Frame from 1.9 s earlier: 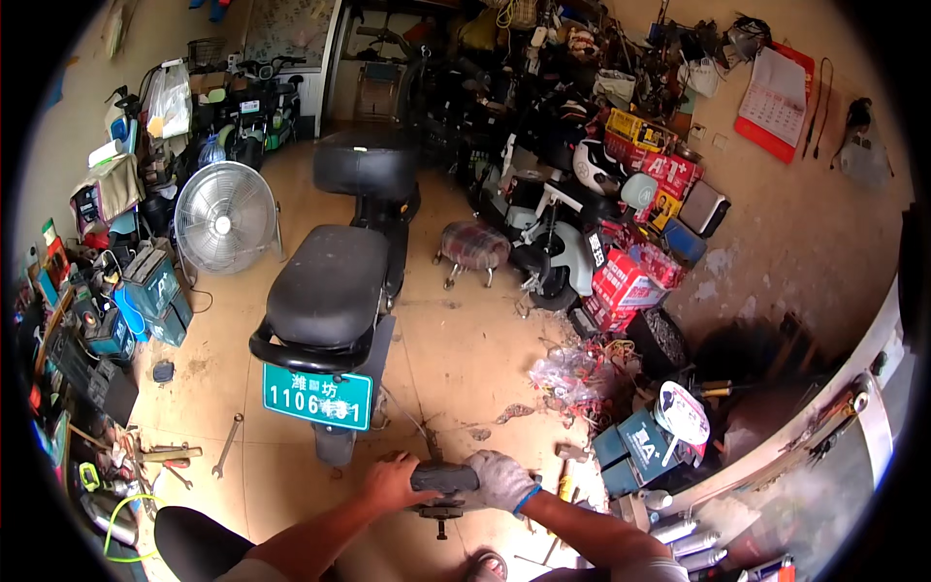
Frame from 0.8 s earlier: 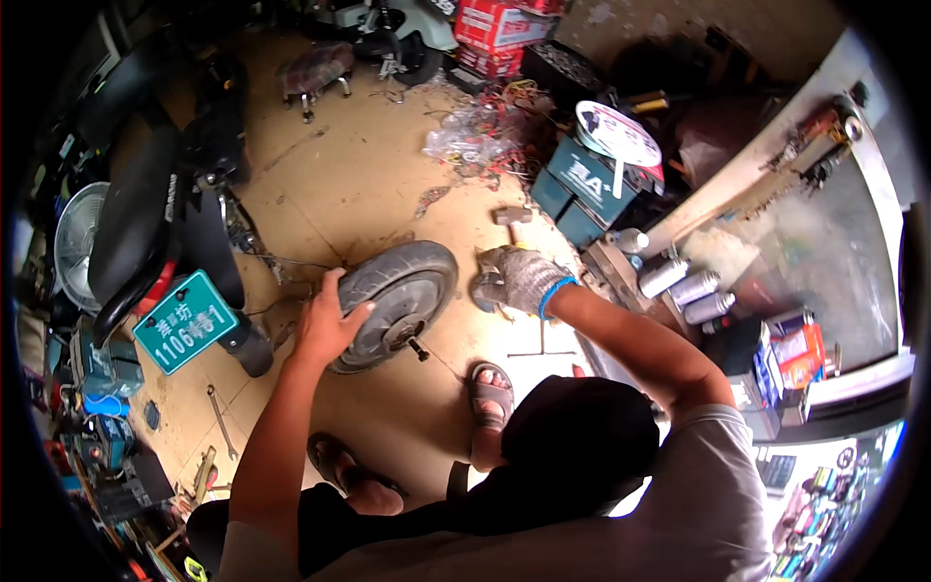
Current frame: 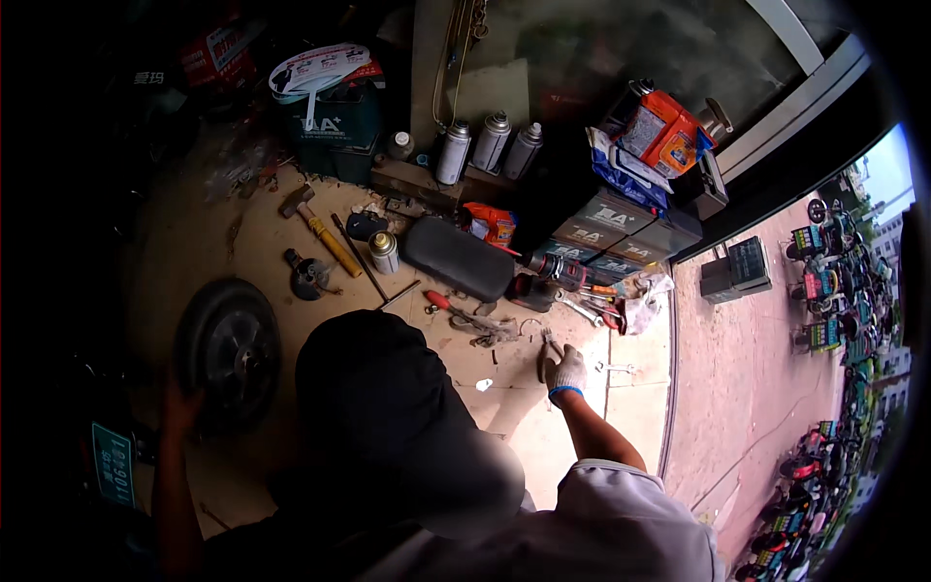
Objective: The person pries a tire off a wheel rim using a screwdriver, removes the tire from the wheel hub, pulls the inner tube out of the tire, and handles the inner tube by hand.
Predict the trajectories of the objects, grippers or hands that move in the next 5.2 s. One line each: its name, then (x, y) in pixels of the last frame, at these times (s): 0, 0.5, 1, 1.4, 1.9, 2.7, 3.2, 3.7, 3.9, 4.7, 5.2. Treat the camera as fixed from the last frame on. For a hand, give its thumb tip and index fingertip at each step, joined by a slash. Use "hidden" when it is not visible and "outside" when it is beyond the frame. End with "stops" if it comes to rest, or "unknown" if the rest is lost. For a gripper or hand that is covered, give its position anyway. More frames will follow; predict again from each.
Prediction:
orange-handled screwdriver: hidden hidden (599, 305) (600, 324) (620, 289) (266, 306) (216, 386) (201, 370) (190, 361) (207, 363) (170, 348)
red and black cordless drill: (559, 271) (559, 271) (559, 271) (548, 278) (541, 283) hidden hidden hidden hidden hidden hidden
left hand: (200, 385)/(180, 351) (195, 397)/(172, 365) (193, 390)/(172, 360) (190, 396)/(168, 367) (185, 406)/(163, 380) (215, 376)/(193, 354) (216, 371)/(197, 352) (219, 366)/(198, 347) (217, 364)/(198, 347) (208, 358)/(191, 342) (208, 361)/(193, 347)
right hand: (549, 356)/(567, 341) (566, 298)/(573, 277) (560, 310)/(569, 306) (559, 306)/(568, 310) (619, 290)/(623, 289) (284, 341)/(286, 322) (264, 393)/(235, 369) (232, 366)/(225, 352) (213, 343)/(216, 338) (249, 370)/(220, 346) (199, 333)/(207, 322)

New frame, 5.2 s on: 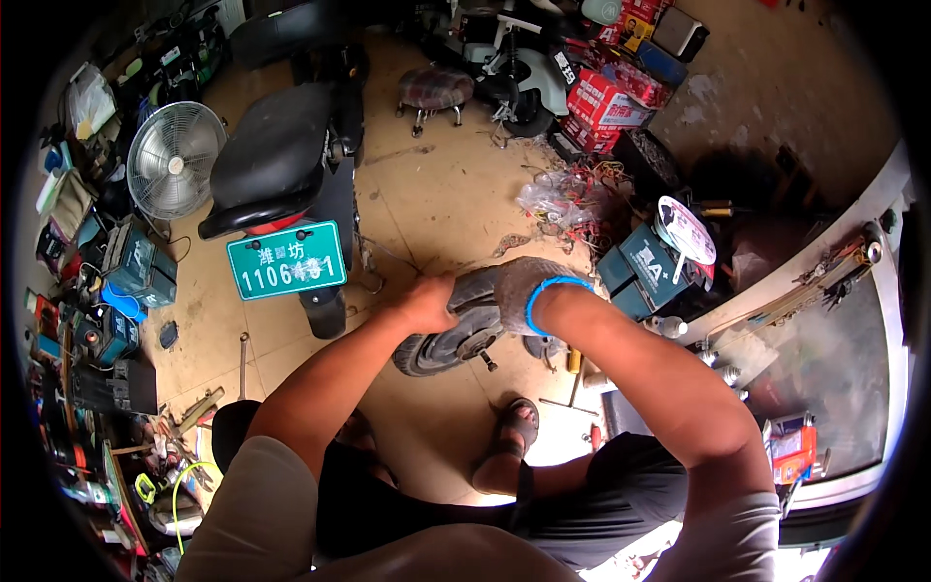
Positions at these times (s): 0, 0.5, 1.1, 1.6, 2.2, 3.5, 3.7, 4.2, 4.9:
orange-handled screwdriver: (492, 298) (488, 316) (504, 317) (481, 331) (470, 344) (466, 349) (504, 348) (503, 316) (492, 333)
left hand: (451, 315)/(447, 290) (446, 309)/(445, 277) (452, 309)/(452, 270) (446, 306)/(441, 262) (446, 316)/(449, 275) (457, 324)/(457, 285) stops
right hand: (517, 316)/(520, 313) (497, 329)/(497, 321) (511, 331)/(507, 319) (494, 366)/(502, 348) (464, 375)/(477, 385) (448, 387)/(462, 391) (507, 387)/(525, 385) (523, 333)/(520, 320) (508, 367)/(509, 339)

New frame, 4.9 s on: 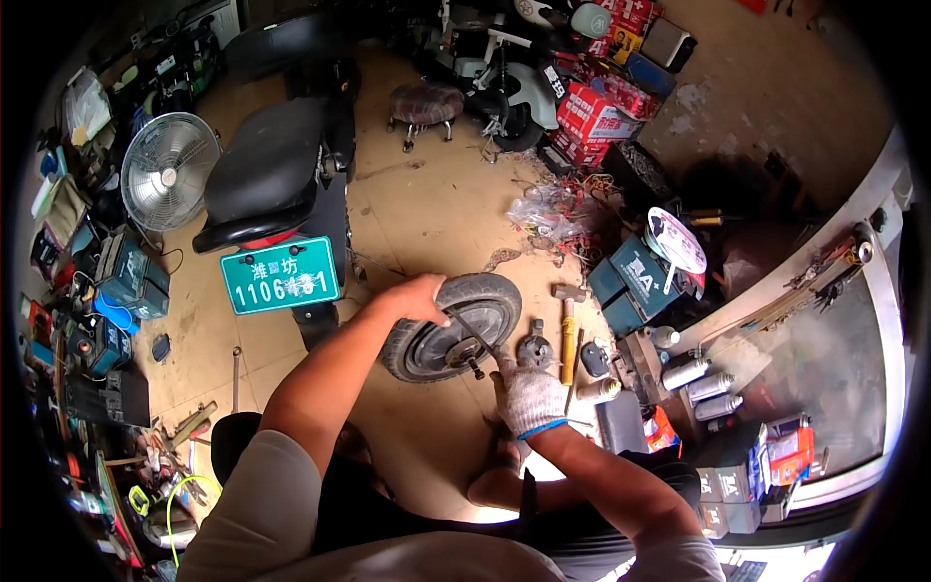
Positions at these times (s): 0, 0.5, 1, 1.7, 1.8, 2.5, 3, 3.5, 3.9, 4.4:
orange-handled screwdriver: (486, 346) (503, 338) (497, 316) (483, 334) (473, 345) (461, 356) (420, 364) (403, 343) (392, 341) (423, 346)
left hand: (448, 326)/(451, 293) (447, 334)/(457, 297) (450, 331)/(455, 293) (446, 327)/(454, 293) (438, 328)/(447, 292) (437, 328)/(447, 290) (435, 338)/(445, 280) (435, 328)/(435, 269) (423, 325)/(417, 270) (409, 314)/(410, 257)
right hand: (503, 380)/(503, 352) (512, 363)/(511, 356) (529, 326)/(521, 315) (488, 352)/(498, 345) (483, 370)/(489, 357) (456, 392)/(472, 388) (396, 377)/(410, 382) (383, 357)/(392, 352) (389, 351)/(382, 360) (480, 362)/(484, 354)

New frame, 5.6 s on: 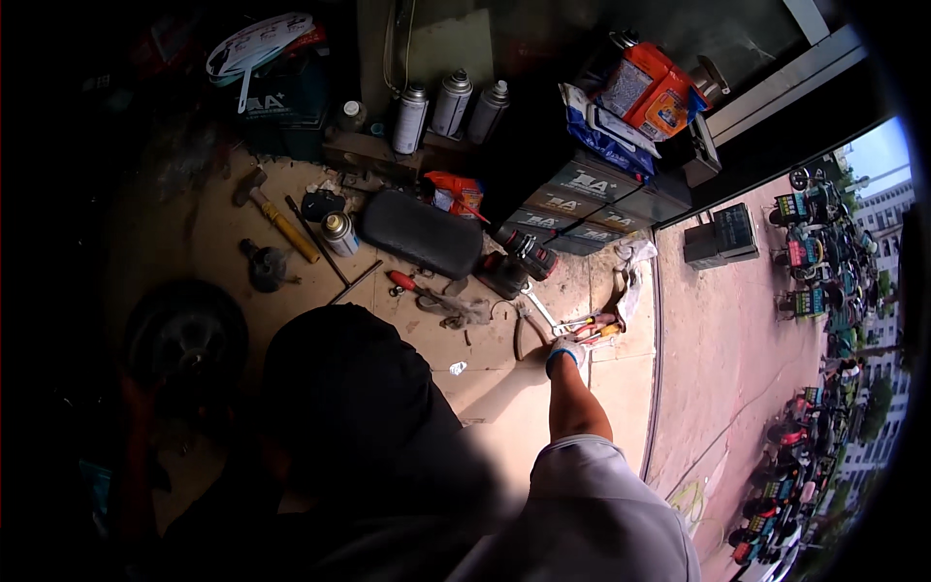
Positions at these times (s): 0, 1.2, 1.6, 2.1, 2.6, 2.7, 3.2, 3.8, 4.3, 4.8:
scooter wheel with black tire: (185, 342) (180, 336) (194, 342) (176, 351) stops
yellow-handled screwdriver: (596, 335) (612, 245) (306, 179) (162, 316) (150, 301) (143, 306) (140, 348) (150, 346) (144, 321) (134, 349)
left hand: (159, 369)/(130, 346) (145, 347)/(135, 339) (170, 351)/(146, 332) (163, 354)/(137, 336) (162, 359)/(140, 342) (160, 361)/(138, 343) (157, 364)/(135, 347) (156, 363)/(134, 348) (162, 358)/(140, 334) (159, 351)/(140, 331)
right hand: (563, 346)/(571, 346) (693, 245)/(657, 217) (340, 293)/(327, 222) (174, 318)/(161, 306) (145, 283)/(145, 279) (135, 287)/(139, 283) (146, 352)/(149, 344) (163, 357)/(159, 344) (138, 322)/(150, 313) (139, 353)/(146, 343)

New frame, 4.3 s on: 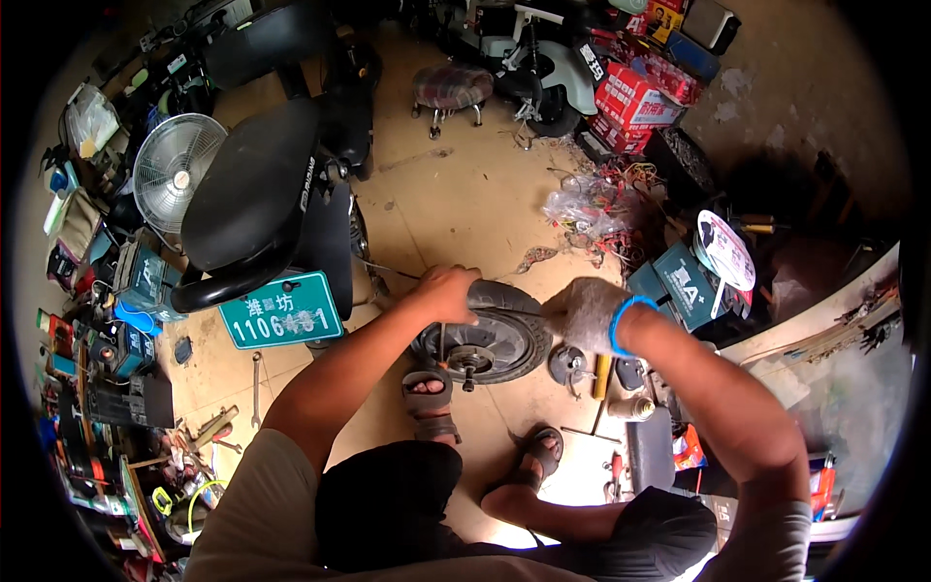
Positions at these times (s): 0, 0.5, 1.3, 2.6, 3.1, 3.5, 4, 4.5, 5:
scooter wheel with black tire: (480, 333) (476, 328) (469, 320) (471, 322) (473, 326) (471, 325) (471, 320) (464, 315) (465, 313)
yellow-handled screwdriver: (529, 313) (506, 317) (480, 337) (534, 310) (535, 327) (538, 308) (511, 313) (467, 338) (528, 319)
left hand: (470, 320)/(471, 279) (472, 312)/(472, 276) (453, 302)/(449, 261) (468, 303)/(468, 264) (475, 311)/(480, 277) (472, 309)/(477, 277) (465, 299)/(463, 271) (454, 295)/(448, 265) (451, 294)/(456, 255)
right hand: (548, 324)/(549, 323) (528, 342)/(529, 337) (483, 377)/(499, 350) (565, 328)/(559, 313) (559, 345)/(559, 330) (559, 318)/(557, 312) (520, 336)/(524, 334) (454, 378)/(477, 350) (553, 337)/(548, 323)

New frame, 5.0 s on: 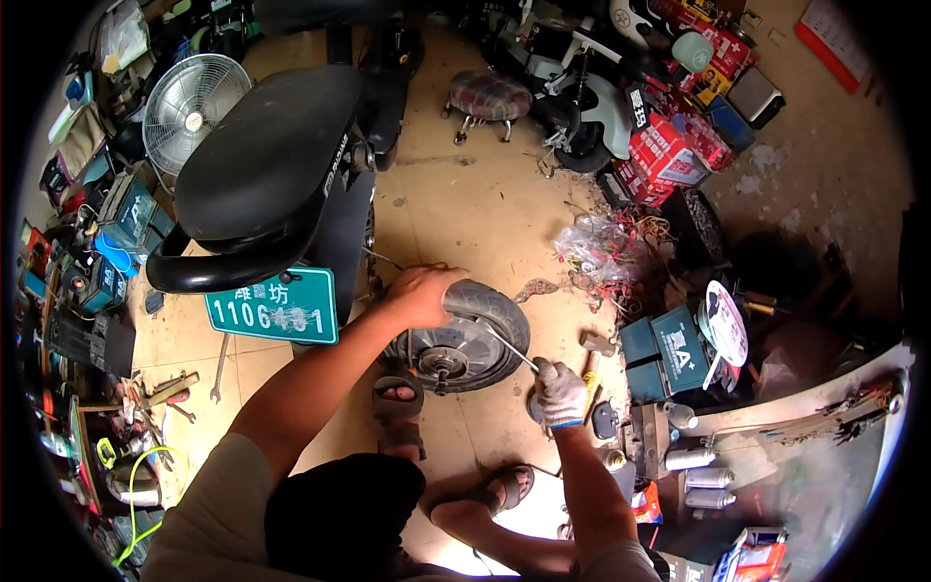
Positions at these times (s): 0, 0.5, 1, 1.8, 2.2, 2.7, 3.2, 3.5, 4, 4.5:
yellow-handled screwdriver: (519, 354) (536, 366) (540, 352) (506, 326) (478, 347) (468, 345) (520, 343) (545, 362) (541, 370) (526, 346)
left hand: (449, 314)/(463, 274) (456, 320)/(455, 280) (463, 328)/(468, 292) (456, 311)/(457, 279) (447, 301)/(445, 273) (442, 309)/(442, 271) (444, 308)/(445, 266) (453, 313)/(450, 269) (468, 324)/(473, 285) (458, 319)/(466, 287)
right hand: (540, 377)/(539, 362) (548, 397)/(547, 373) (566, 378)/(560, 362) (518, 350)/(521, 347) (472, 380)/(487, 353) (471, 368)/(480, 362) (551, 356)/(548, 344) (556, 400)/(559, 375) (553, 402)/(553, 378) (547, 371)/(538, 354)

